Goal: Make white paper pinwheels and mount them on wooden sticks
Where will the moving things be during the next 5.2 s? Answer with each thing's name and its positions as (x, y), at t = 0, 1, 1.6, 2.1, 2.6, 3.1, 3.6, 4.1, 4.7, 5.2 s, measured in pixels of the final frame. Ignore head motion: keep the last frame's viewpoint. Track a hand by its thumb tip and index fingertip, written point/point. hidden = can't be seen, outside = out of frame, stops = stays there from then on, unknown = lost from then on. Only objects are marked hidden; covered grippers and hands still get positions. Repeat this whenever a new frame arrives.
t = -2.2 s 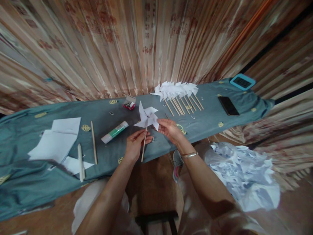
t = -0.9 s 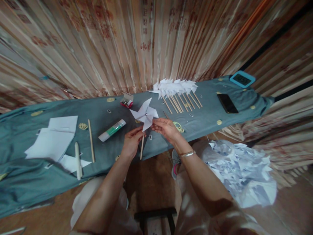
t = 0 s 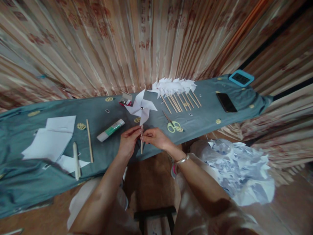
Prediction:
white paper pinwheel on a wooden stick: (142, 111) (153, 119) (150, 117) (148, 116) (146, 114) (152, 118) (151, 118) (150, 117) (149, 116) (148, 116)
left hand: (144, 129)/(141, 127) (149, 136)/(146, 133) (148, 135)/(145, 133) (147, 134)/(144, 131) (147, 133)/(143, 130) (149, 136)/(146, 133) (148, 136)/(146, 133) (148, 135)/(145, 133) stops
right hand: (137, 139)/(142, 141) (160, 112)/(163, 115) (159, 114)/(161, 116) (156, 116)/(158, 118) (152, 121)/(154, 126) (165, 109)/(164, 112) (160, 113)/(162, 116) (158, 115)/(160, 117) (156, 117)/(158, 119) (154, 118)/(155, 121)

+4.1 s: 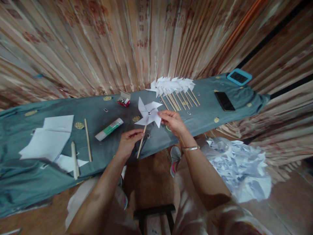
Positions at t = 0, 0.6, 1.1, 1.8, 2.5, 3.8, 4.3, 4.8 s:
right hand: (156, 114)/(158, 115) (154, 115)/(156, 118) (152, 117)/(154, 120) (151, 118)/(152, 120) (163, 109)/(162, 110) (159, 114)/(160, 115) (159, 111)/(160, 118) (157, 114)/(157, 117)

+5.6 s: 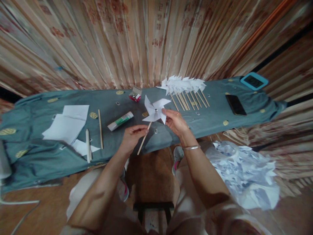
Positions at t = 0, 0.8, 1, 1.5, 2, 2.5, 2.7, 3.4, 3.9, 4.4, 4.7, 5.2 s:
right hand: (162, 110)/(161, 113) (163, 109)/(163, 113) (162, 110)/(163, 114) (158, 111)/(159, 116) (155, 113)/(157, 117) (171, 105)/(168, 114) (171, 104)/(168, 112) (165, 109)/(165, 114) (161, 110)/(162, 115) (159, 112)/(159, 115) (157, 113)/(159, 116) (156, 113)/(157, 119)

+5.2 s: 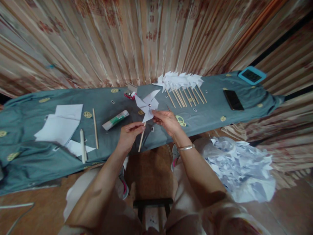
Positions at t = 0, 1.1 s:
right hand: (151, 111)/(153, 117) (160, 105)/(162, 111)

